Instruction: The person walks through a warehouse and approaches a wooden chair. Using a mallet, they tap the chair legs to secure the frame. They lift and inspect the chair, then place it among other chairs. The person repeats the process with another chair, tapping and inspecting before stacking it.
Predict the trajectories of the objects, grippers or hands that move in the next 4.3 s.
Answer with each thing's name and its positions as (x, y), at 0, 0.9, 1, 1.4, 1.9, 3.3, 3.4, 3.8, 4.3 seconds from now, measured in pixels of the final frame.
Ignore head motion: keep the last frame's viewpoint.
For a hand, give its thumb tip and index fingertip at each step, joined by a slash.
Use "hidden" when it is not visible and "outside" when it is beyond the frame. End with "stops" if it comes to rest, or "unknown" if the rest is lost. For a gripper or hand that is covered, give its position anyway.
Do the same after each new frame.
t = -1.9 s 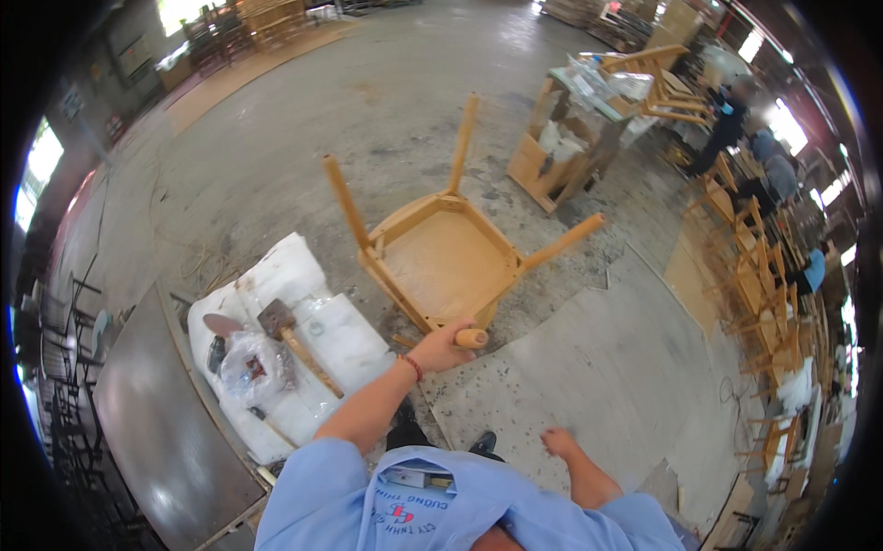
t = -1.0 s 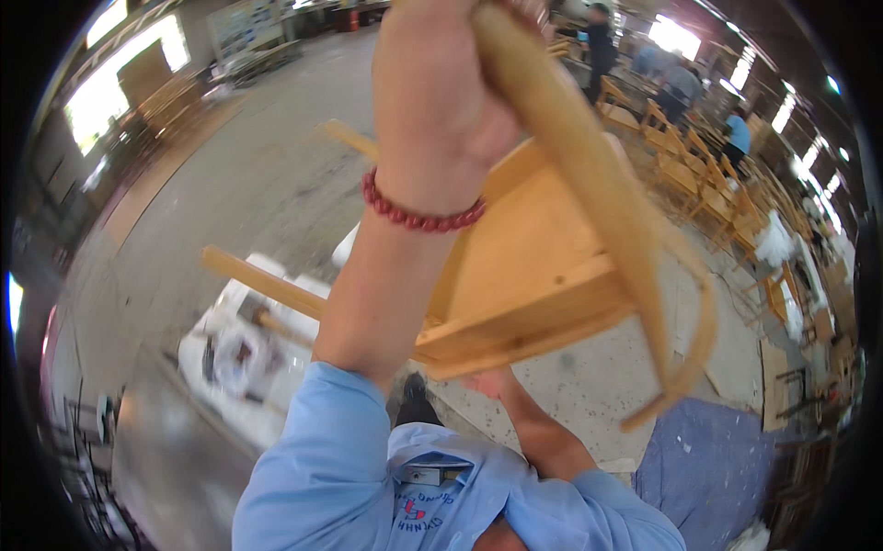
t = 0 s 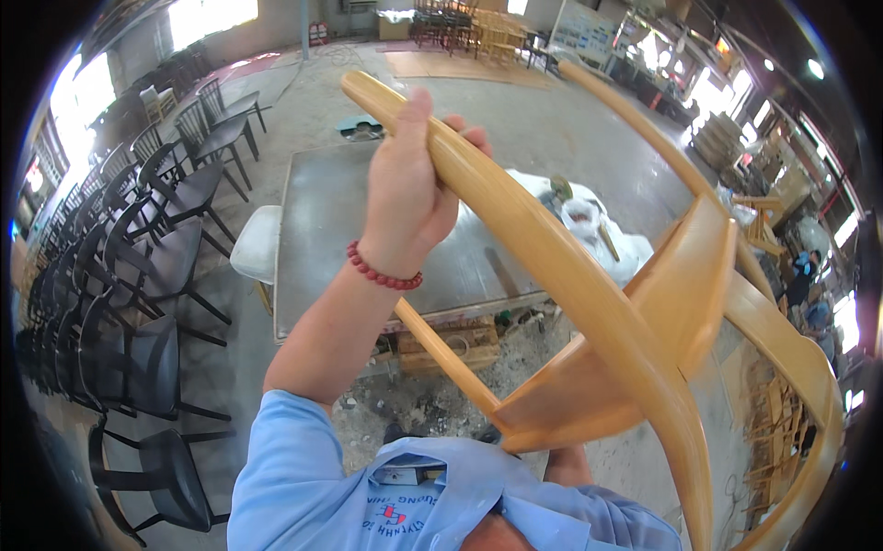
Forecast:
light wooden chair with curved backrest: (628, 344) (479, 191) (446, 173) (404, 142) (408, 109) (399, 90) (401, 91) (416, 111) (426, 188)
left hand: (420, 97)/(450, 119) (392, 312)/(379, 259) (386, 321)/(368, 270) (300, 219)/(303, 204) (306, 104)/(311, 108) (310, 111)/(315, 114) (302, 116)/(307, 116) (286, 173)/(292, 164) (285, 300)/(303, 280)
right hand: (605, 358)/(583, 346) (560, 305)/(525, 287) (548, 292)/(511, 275) (585, 209)/(560, 209) (508, 108)/(501, 111) (502, 106)/(495, 105) (500, 109)/(493, 107) (531, 154)/(526, 139) (587, 198)/(617, 176)

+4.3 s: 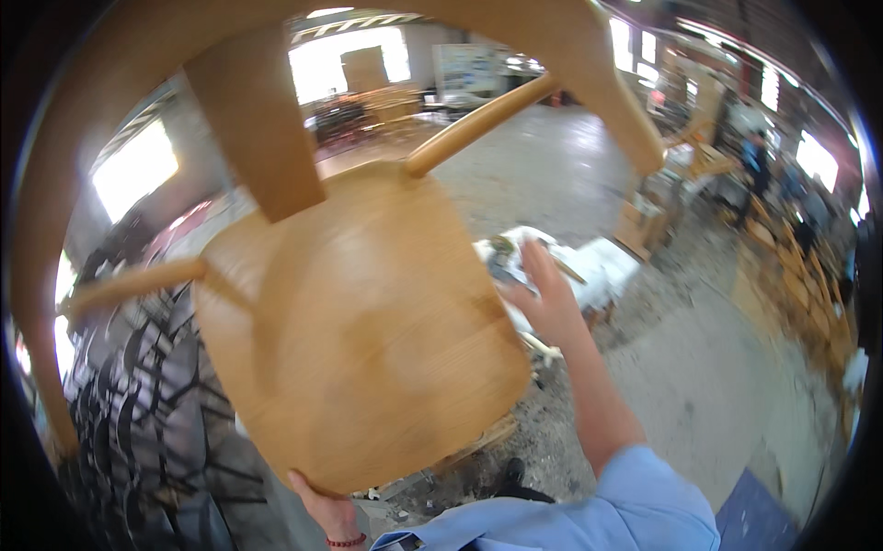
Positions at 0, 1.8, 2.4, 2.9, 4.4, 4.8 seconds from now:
light wooden chair with curved backrest: (366, 331) (828, 434) hidden hidden (840, 397) hidden
left hand: (292, 475)/(300, 450) (810, 386)/(804, 387) (821, 383)/(818, 384) (834, 372)/(831, 373) (841, 362)/(836, 370) (844, 359)/(841, 364)

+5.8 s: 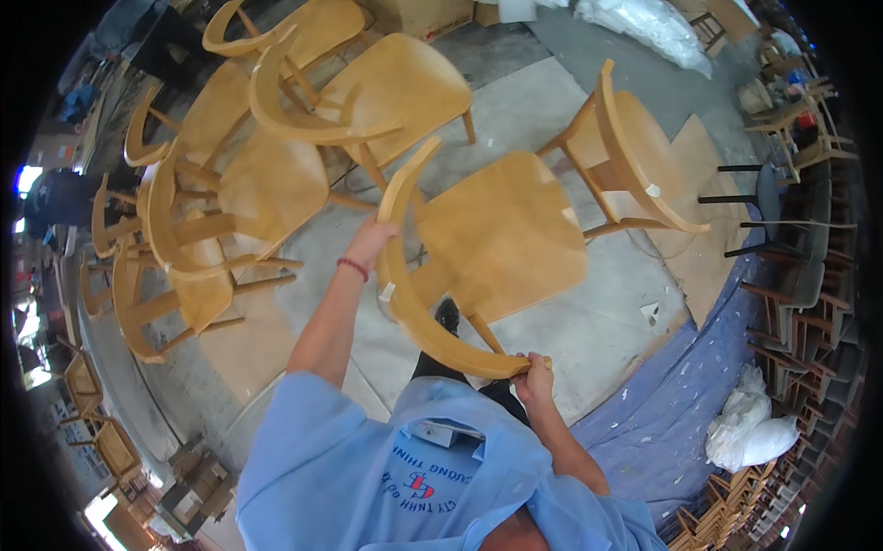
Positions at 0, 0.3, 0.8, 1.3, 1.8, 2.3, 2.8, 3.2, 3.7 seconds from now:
light wooden chair with curved backrest: (499, 237) (512, 231) (530, 228) (516, 225) (522, 226) (498, 240) (507, 219) (513, 219) (514, 214)
light wooden chair with curved backrest: (621, 154) (621, 154) (621, 154) (621, 154) (621, 154) (621, 154) (621, 154) (624, 137) (621, 117)
left hand: (403, 225)/(406, 212) (415, 216)/(416, 205) (435, 214)/(434, 202) (410, 216)/(409, 203) (394, 211)/(383, 198) (396, 207)/(390, 197) (381, 209)/(365, 201) (373, 218)/(347, 207) (373, 219)/(350, 209)
right hand: (534, 352)/(534, 351) (540, 345)/(541, 343) (560, 333)/(560, 331) (544, 334)/(537, 336) (533, 337)/(522, 347) (544, 332)/(531, 342) (690, 228)/(667, 238) (663, 193)/(650, 188) (666, 163)/(654, 161)

